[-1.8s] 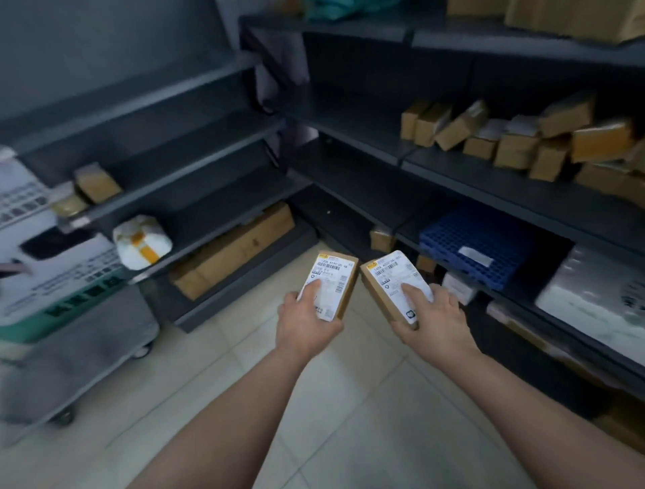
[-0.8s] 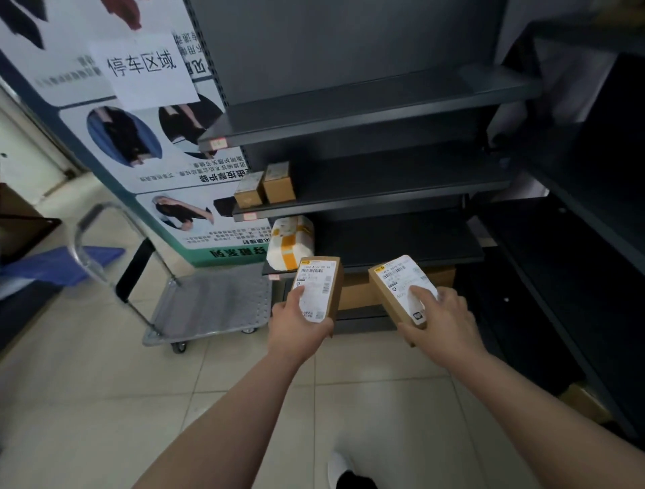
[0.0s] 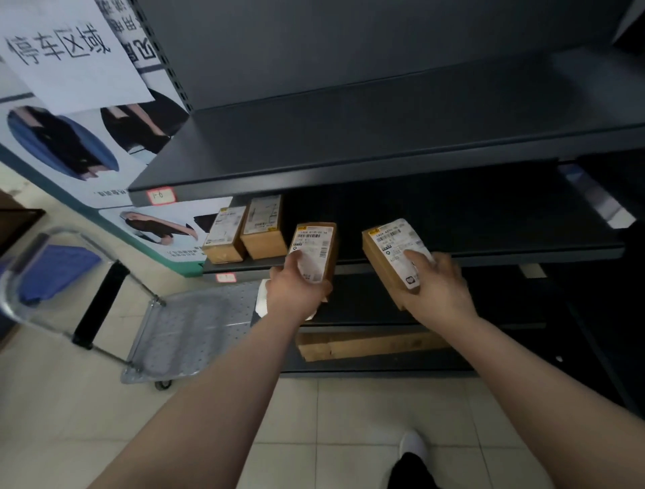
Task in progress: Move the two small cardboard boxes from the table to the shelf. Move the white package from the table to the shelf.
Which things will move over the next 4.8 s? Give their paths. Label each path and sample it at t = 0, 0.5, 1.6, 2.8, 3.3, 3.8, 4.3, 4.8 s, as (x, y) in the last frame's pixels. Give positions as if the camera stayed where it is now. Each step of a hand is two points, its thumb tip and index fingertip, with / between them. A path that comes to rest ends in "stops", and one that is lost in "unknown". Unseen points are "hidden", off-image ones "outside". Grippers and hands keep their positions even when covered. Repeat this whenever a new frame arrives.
small cardboard box with white label: (313, 252) (324, 211) (308, 208) (293, 248) hidden hidden hidden hidden
small cardboard box with white label: (397, 257) (389, 212) (348, 205) (333, 237) hidden hidden hidden hidden
left hand: (327, 283)/(296, 250) (335, 243)/(317, 222) (321, 258)/(322, 218) outside/(574, 482) unknown
right hand: (392, 287)/(411, 246) (381, 252)/(391, 223) (364, 253)/(346, 214) outside unknown

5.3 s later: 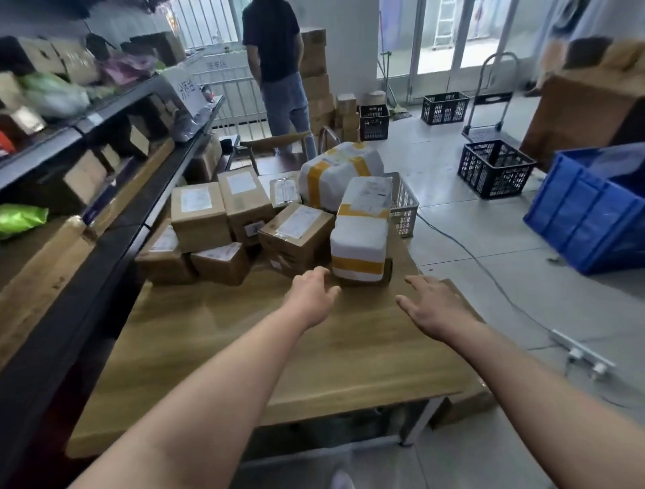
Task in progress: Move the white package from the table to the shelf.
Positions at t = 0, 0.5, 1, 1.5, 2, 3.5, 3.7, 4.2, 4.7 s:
white package with yellow tape: (362, 227) (366, 226) (370, 219) (342, 268) outside hidden hidden hidden hidden
left hand: (337, 285)/(326, 268) (345, 222)/(331, 218) (355, 234)/(355, 225) (349, 304)/(342, 289) outside unknown
right hand: (398, 292)/(408, 272) (377, 232)/(395, 216) (382, 241)/(393, 211) (377, 296)/(372, 253) outside/(239, 470) unknown

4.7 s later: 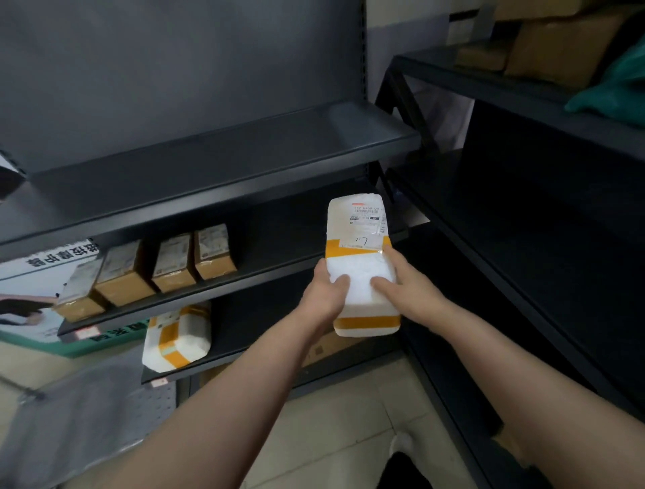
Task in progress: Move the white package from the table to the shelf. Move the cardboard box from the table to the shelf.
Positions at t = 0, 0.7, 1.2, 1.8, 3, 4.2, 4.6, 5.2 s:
white package with yellow tape: (361, 262) (370, 204) (369, 201) stops
left hand: (342, 273)/(331, 256) (373, 213)/(356, 203) (362, 203)/(347, 192) (369, 233)/(362, 228) unknown
right hand: (372, 276)/(382, 239) (382, 211)/(387, 192) (384, 196)/(388, 184) (391, 235)/(398, 225) unknown

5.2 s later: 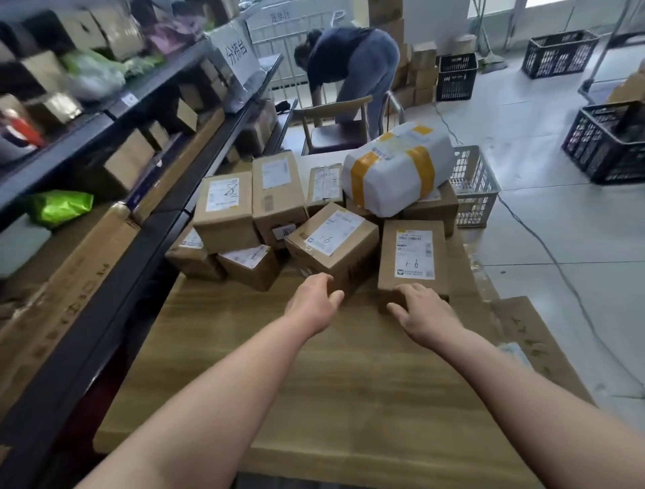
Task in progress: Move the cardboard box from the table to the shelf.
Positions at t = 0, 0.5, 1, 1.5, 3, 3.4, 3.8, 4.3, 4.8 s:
cube-shaped taped cardboard box marked 1-6: (333, 247) (337, 247) (334, 258) (312, 324) (267, 411) outside hidden hidden hidden
left hand: (340, 289)/(330, 275) (309, 243)/(296, 230) (295, 256)/(289, 244) (272, 343)/(263, 338) (232, 472)/(197, 451) outside unknown
right hand: (389, 300)/(396, 287) (346, 256)/(358, 235) (334, 268)/(349, 238) (330, 333)/(328, 295) (286, 415)/(280, 363) outside unknown

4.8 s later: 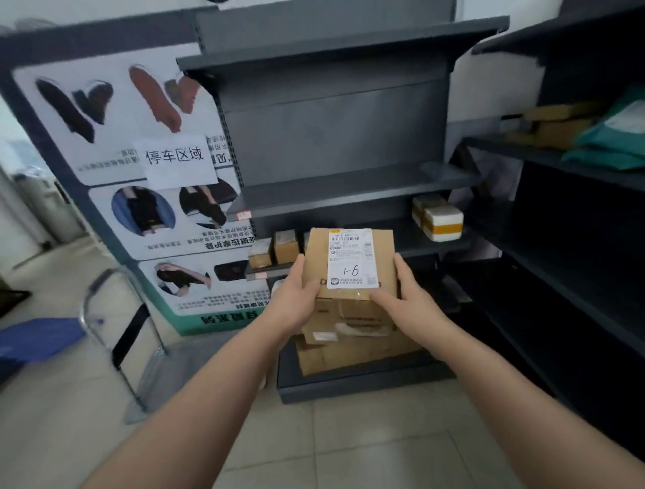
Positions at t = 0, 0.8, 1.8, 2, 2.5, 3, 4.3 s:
cube-shaped taped cardboard box marked 1-6: (350, 283) (264, 167) (247, 164) (246, 165) (241, 162) (268, 181) hidden
left hand: (315, 271)/(299, 247) (246, 168)/(236, 156) (242, 156)/(238, 157) (241, 157)/(237, 159) (263, 150)/(259, 146) (398, 218)/(401, 213) unknown
right hand: (369, 284)/(397, 243) (280, 169)/(294, 145) (261, 160)/(265, 152) (261, 160)/(265, 152) (278, 162)/(285, 151) (410, 229)/(430, 222) unknown

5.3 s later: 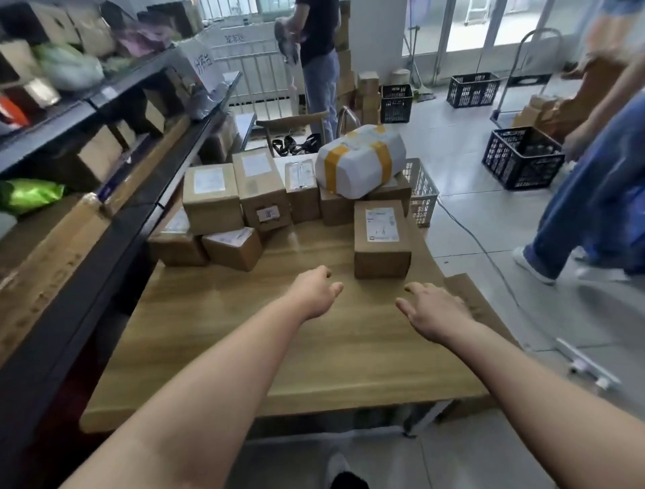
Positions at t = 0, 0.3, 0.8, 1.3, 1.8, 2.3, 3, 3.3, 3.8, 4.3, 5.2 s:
rectangular cardboard box marked 1-6: (381, 238) (381, 238) (382, 231) (359, 272) (360, 270) (352, 308) outside hidden hidden hidden hidden
left hand: (341, 281)/(327, 271) (357, 239)/(345, 228) (367, 244)/(363, 237) (353, 287)/(339, 286) (352, 290)/(328, 265) (349, 334)/(318, 309) outside unknown
right hand: (397, 295)/(407, 285) (404, 248)/(413, 240) (401, 237)/(401, 221) (389, 278)/(381, 258) (382, 270)/(378, 246) (378, 310)/(369, 278) outside unknown

